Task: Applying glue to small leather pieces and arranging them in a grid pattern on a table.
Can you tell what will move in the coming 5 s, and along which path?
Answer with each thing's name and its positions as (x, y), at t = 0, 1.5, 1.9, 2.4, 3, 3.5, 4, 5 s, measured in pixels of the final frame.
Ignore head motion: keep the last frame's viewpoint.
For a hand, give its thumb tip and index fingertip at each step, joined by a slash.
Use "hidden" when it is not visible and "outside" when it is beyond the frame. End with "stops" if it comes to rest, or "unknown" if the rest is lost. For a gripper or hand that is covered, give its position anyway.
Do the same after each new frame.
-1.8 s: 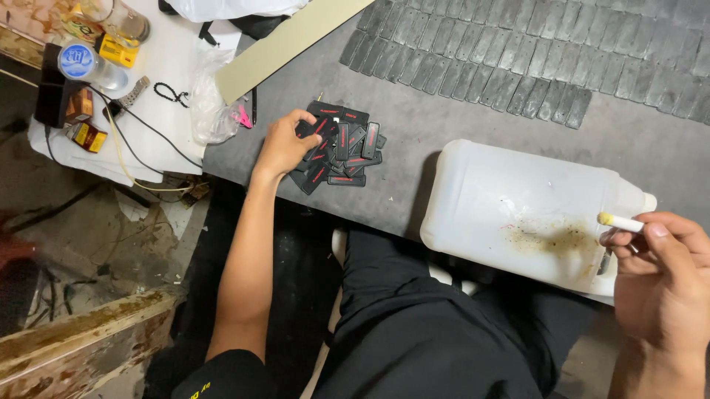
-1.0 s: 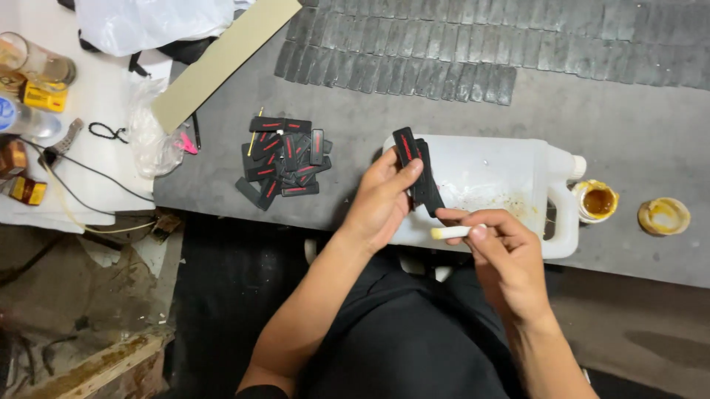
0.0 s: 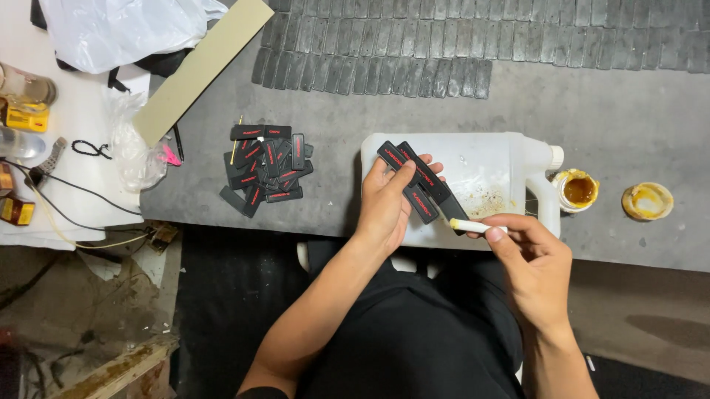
white glue applicator stick: (475, 227) (457, 227) (459, 204) (490, 182) (492, 176) (478, 210) (470, 203) (499, 191)
stack of black leather pieces: (419, 183) (418, 185) (435, 195) (447, 211) (460, 228) (448, 215) (452, 216) (434, 205)
left hand: (411, 163)/(412, 160) (413, 177)/(420, 167) (436, 187)/(446, 180) (455, 204)/(466, 195) (456, 209)/(478, 208) (452, 206)/(465, 187) (447, 202)/(459, 182) (430, 165)/(442, 175)
right hand: (490, 230)/(487, 223) (476, 225)/(467, 217) (478, 210)/(473, 201) (509, 184)/(502, 174) (513, 178)/(508, 171) (473, 205)/(468, 193) (488, 200)/(482, 190) (514, 203)/(506, 194)

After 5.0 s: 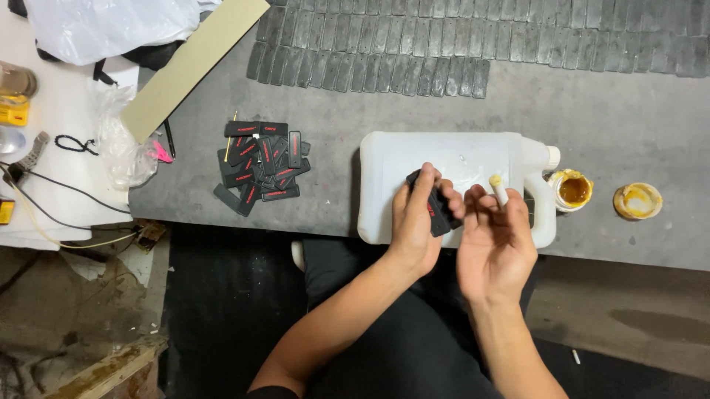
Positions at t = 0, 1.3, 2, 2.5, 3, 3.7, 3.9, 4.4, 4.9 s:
white glue applicator stick: (499, 191) (470, 170) (505, 172) (517, 178) (507, 182) (493, 178) (494, 178) (493, 178) (504, 184)
stack of black leather pieces: (434, 204) (436, 185) (442, 176) (448, 167) (445, 168) (437, 166) stops
stack of black leather pieces: hidden hidden hidden hidden hidden hidden (227, 177) (247, 192) (257, 176)
left hand: (430, 164)/(442, 175) (422, 188)/(429, 175) (424, 182)/(443, 171) (452, 180)/(457, 169) (442, 182)/(445, 157) (241, 184)/(236, 167) (225, 178)/(227, 174) (253, 200)/(246, 189) (250, 187)/(245, 187)
right hand: (514, 203)/(506, 194) (491, 179)/(489, 170) (523, 185)/(520, 176) (537, 192)/(532, 182) (524, 193)/(520, 185) (510, 188)/(509, 184) (510, 188)/(509, 183) (510, 189)/(508, 183) (521, 194)/(521, 191)

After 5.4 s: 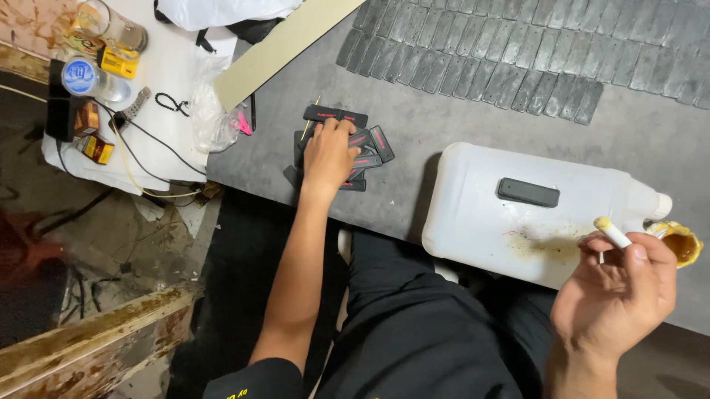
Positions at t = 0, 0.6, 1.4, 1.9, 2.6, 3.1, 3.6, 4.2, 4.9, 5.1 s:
white glue applicator stick: (614, 234) (624, 241) (612, 242) (649, 250) (547, 230) (606, 251) (612, 259) (637, 267) (634, 268) (647, 267)
stack of black leather pieces: (355, 140) (345, 131) (368, 136) (474, 179) (520, 232) (516, 236) (508, 244) (523, 224) (549, 190) (553, 190)
left hand: (357, 151)/(351, 133) (348, 139)/(339, 134) (354, 148)/(352, 138) (442, 181)/(463, 165) (505, 236)/(534, 221) (499, 241)/(518, 233) (498, 247)/(509, 249) (503, 226)/(517, 227) (531, 204)/(546, 193) (527, 203)/(547, 191)
right hand: (634, 248)/(633, 244) (642, 256)/(641, 253) (633, 255)/(630, 251) (670, 267)/(670, 263) (565, 244)/(564, 233) (625, 270)/(626, 258) (631, 279)/(631, 267) (656, 286)/(657, 275) (657, 288)/(655, 275) (663, 285)/(665, 277)

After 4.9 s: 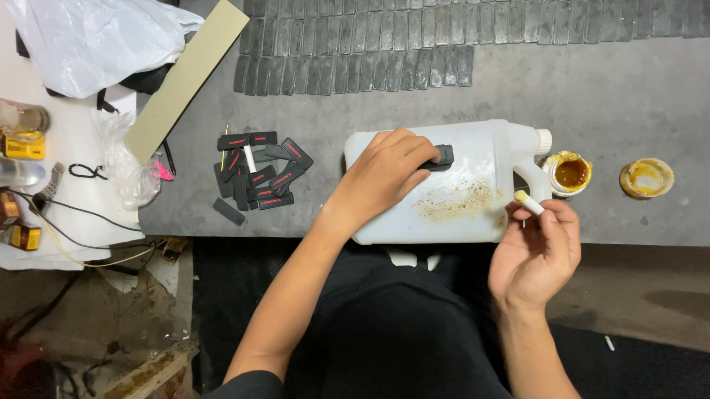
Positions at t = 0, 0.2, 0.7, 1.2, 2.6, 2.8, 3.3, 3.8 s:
white glue applicator stick: (530, 204) (535, 200) (606, 186) (594, 181) outside (595, 184) (463, 205) (462, 200)
single black leather piece: hidden hidden (455, 201) (447, 204) (447, 204) (447, 204) (443, 204) (438, 204)
left hand: (426, 173)/(433, 159) (420, 172)/(430, 157) (453, 215)/(452, 201) (414, 368)/(485, 352) (429, 209)/(427, 195) (428, 210)/(427, 195) (429, 211)/(425, 198) (425, 208)/(422, 199)
right hand: (551, 217)/(548, 205) (552, 212)/(551, 205) (630, 197)/(628, 200) (611, 183)/(617, 183) outside (625, 180)/(620, 179) (471, 212)/(470, 207) (464, 207)/(461, 205)

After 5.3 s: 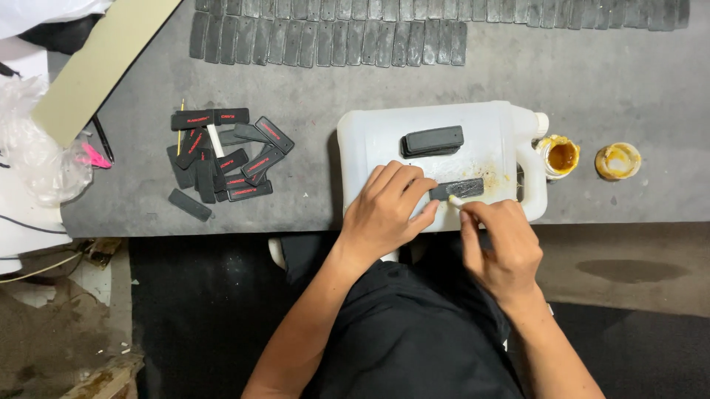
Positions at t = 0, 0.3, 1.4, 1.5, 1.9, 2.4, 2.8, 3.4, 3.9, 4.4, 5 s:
white glue applicator stick: (459, 203) (454, 203) (448, 193) (462, 197) (547, 195) (565, 155) (589, 154) (689, 182) (566, 198) (443, 195) (442, 198)
left hand: (435, 195)/(431, 187) (436, 195)/(432, 187) (424, 198)/(428, 187) (420, 196)/(426, 186) (416, 194)/(424, 190) (421, 191)/(427, 192) (424, 191)/(428, 190) (422, 190)/(428, 189) (420, 190)/(426, 190) (414, 184)/(426, 182) (413, 182)/(424, 180)
right hand: (471, 206)/(467, 208) (461, 209)/(457, 210) (463, 197)/(460, 196) (472, 196)/(469, 196) (560, 195)/(560, 191) (576, 154)/(572, 154) (603, 154)/(601, 156) (694, 189)/(699, 184) (579, 199)/(575, 197) (461, 197)/(453, 197) (457, 194)/(449, 197)

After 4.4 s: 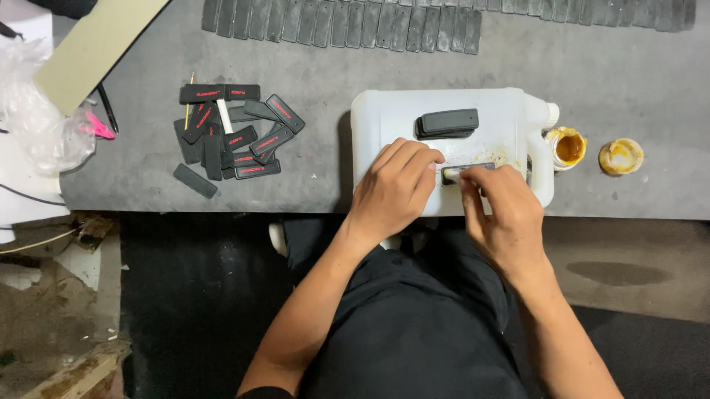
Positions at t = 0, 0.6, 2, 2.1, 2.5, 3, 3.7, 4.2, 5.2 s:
white glue applicator stick: (456, 175) (455, 179) (509, 171) (503, 174) (487, 202) (581, 188) (594, 32) (533, 26) (517, 2)
single black leather piece: (467, 173) (463, 172) (468, 173) (469, 173) (472, 173) (513, 134) (505, 31) (500, 46) (499, 25)
left hand: (429, 162)/(441, 161) (428, 160)/(439, 158) (430, 160)/(439, 160) (430, 160)/(440, 160) (449, 181)/(447, 168) (498, 148)/(492, 129) (507, 52)/(501, 32) (487, 78)/(482, 48) (472, 68)/(486, 58)
right hand: (473, 178)/(465, 178) (470, 175)/(462, 177) (518, 166)/(515, 166) (510, 174)/(508, 175) (499, 200)/(496, 201) (600, 191)/(598, 188) (612, 33)/(606, 29) (548, 21)/(540, 22) outside

